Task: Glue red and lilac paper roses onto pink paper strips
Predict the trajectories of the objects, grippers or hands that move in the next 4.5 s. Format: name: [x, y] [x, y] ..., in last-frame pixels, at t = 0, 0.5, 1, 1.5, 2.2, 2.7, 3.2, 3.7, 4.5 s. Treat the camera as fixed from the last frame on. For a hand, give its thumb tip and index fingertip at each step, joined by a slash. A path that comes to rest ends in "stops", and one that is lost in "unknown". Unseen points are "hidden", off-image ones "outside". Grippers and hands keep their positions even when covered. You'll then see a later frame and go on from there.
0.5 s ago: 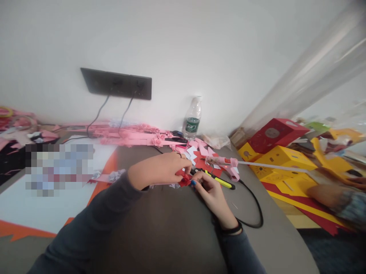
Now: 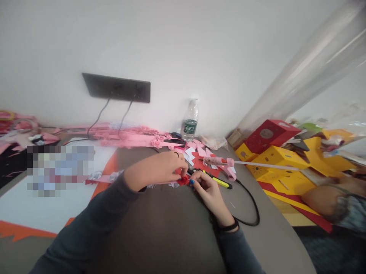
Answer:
pink paper strip with red and lilac roses: [140, 181] [141, 181] [140, 182] [141, 181] [139, 180] [132, 183] [127, 162] [79, 97] [73, 139]
left hand: [178, 172]/[180, 179] [181, 175]/[183, 183] [182, 174]/[179, 183] [181, 174]/[182, 183] [179, 172]/[184, 177] [126, 182]/[131, 181] [125, 164]/[129, 161] [87, 103]/[89, 106] [69, 135]/[65, 137]
right hand: [191, 179]/[190, 184] [191, 179]/[191, 185] [191, 179]/[190, 185] [191, 179]/[190, 185] [191, 179]/[191, 184] [192, 179]/[191, 183] [200, 175]/[196, 171] [200, 174]/[196, 175] [196, 176]/[195, 179]

